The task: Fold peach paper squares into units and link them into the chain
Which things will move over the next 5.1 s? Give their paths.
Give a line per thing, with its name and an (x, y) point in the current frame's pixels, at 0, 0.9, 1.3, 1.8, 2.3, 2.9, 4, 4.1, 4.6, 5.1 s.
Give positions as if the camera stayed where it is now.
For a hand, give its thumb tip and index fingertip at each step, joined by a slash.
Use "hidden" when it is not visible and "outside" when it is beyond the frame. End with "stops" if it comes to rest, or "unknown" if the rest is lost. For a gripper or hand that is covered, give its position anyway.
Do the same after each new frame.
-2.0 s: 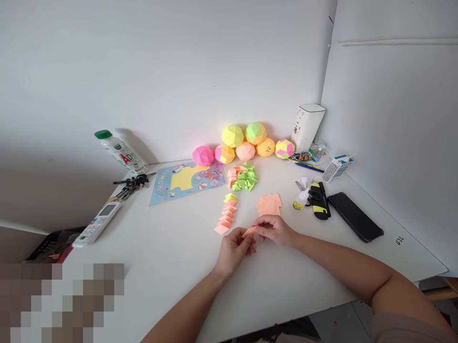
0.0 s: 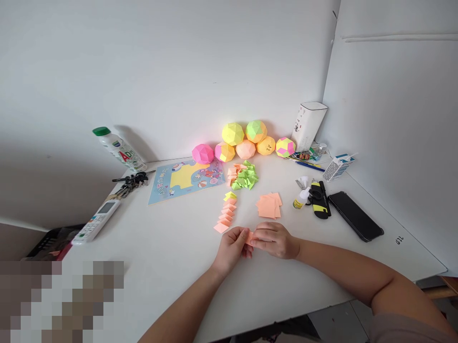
folded peach paper unit: (250, 237) (250, 233) (252, 233) (252, 231) (252, 229) (253, 230) (251, 230) (251, 230) (251, 227) (249, 231)
left hand: (251, 227)/(250, 241) (253, 231)/(255, 228) (255, 234)/(259, 227) (254, 235)/(251, 221) (254, 231)/(255, 238) (253, 234)/(254, 240) (253, 234)/(250, 243) (252, 234)/(250, 243) (250, 229)/(254, 234) (248, 227)/(253, 230)
right hand: (255, 242)/(251, 245) (254, 234)/(253, 238) (253, 230)/(257, 233) (254, 230)/(254, 231) (254, 228)/(256, 233) (256, 236)/(257, 237) (258, 235)/(258, 237) (258, 235)/(258, 237) (257, 230)/(256, 229) (255, 237)/(253, 238)

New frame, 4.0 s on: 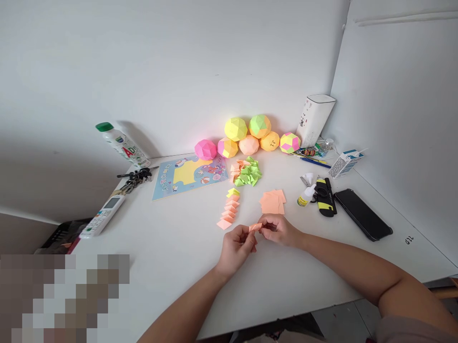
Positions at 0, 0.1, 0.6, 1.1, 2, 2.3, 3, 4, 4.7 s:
left hand: (256, 232)/(253, 240) (256, 231)/(253, 240) (253, 226)/(257, 231) (252, 224)/(256, 227) (257, 233)/(260, 220) (256, 233)/(256, 218) (257, 230)/(254, 238) (257, 228)/(257, 235) (252, 223)/(255, 231)

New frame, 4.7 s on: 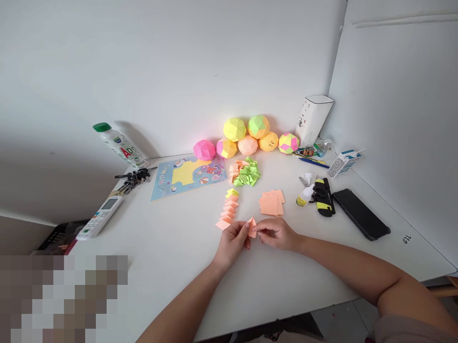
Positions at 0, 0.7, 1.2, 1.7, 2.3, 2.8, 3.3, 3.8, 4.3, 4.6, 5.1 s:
left hand: (251, 223)/(253, 231) (253, 229)/(259, 228) (255, 230)/(253, 236) (256, 234)/(251, 241) (251, 229)/(252, 237) (255, 231)/(255, 232) (249, 222)/(251, 223) (249, 222)/(250, 224) (250, 223)/(256, 229) (245, 224)/(248, 221) (287, 294)/(297, 279)
right hand: (259, 233)/(253, 234) (258, 230)/(256, 231) (258, 228)/(261, 221) (260, 234)/(260, 234) (259, 226)/(261, 227) (261, 221)/(257, 224) (259, 226)/(252, 223) (259, 224)/(258, 230) (259, 225)/(256, 228) (259, 221)/(257, 222) (259, 220)/(259, 221)

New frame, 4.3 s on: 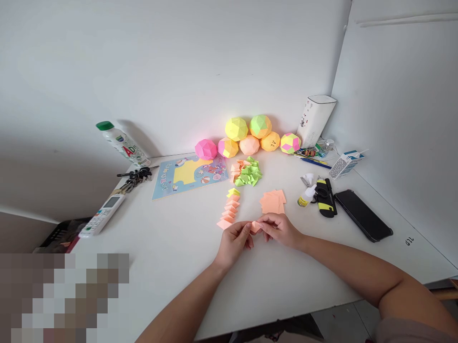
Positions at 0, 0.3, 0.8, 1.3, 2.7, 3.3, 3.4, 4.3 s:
folded peach paper unit: (255, 227) (254, 224) (254, 223) (236, 233) (224, 228) stops
left hand: (252, 223)/(257, 229) (246, 224)/(249, 220) (288, 295)/(298, 279) (293, 299)/(302, 272) (291, 279)/(301, 276) (291, 279)/(300, 276) (291, 279)/(300, 276) (294, 288)/(300, 278)
right hand: (260, 224)/(257, 228) (261, 221)/(258, 222) (261, 220)/(260, 220) (240, 231)/(241, 233) (228, 230)/(225, 224) (229, 220)/(225, 223) (229, 220)/(226, 223) (239, 214)/(236, 193)

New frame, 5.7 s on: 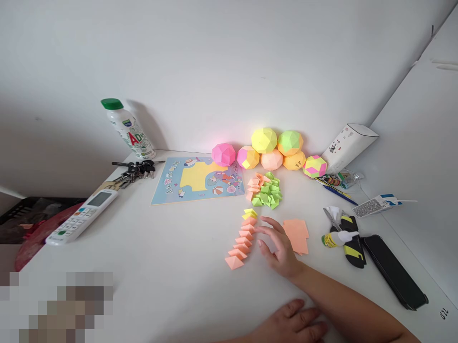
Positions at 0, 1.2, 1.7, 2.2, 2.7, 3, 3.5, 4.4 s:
peach paper square: (294, 236) (294, 236) (294, 236) (294, 236) (294, 236) (290, 236) (289, 239) (290, 272)
right hand: (261, 241)/(255, 229) (257, 256)/(247, 251) (254, 274)/(241, 266) (258, 260)/(246, 258) (287, 253)/(290, 236) (288, 248)/(286, 242) (295, 242)/(289, 241) (288, 273)/(281, 274)

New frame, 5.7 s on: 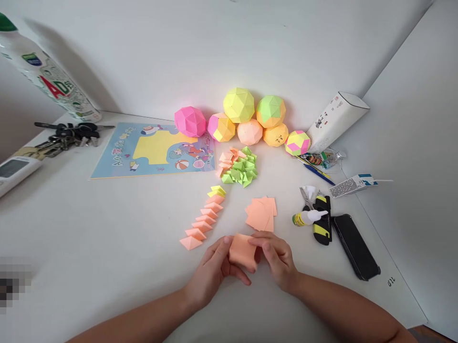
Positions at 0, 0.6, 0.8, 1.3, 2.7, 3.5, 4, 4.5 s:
left hand: (235, 237)/(252, 250) (245, 244)/(256, 251) (243, 242)/(256, 253) (244, 245)/(244, 252) (239, 241)/(242, 248) (248, 247)/(249, 252) stops
right hand: (263, 245)/(249, 243) (256, 241)/(252, 240) (256, 239)/(259, 248) (256, 249)/(253, 250) (250, 252)/(249, 256) (254, 245)/(252, 241) stops

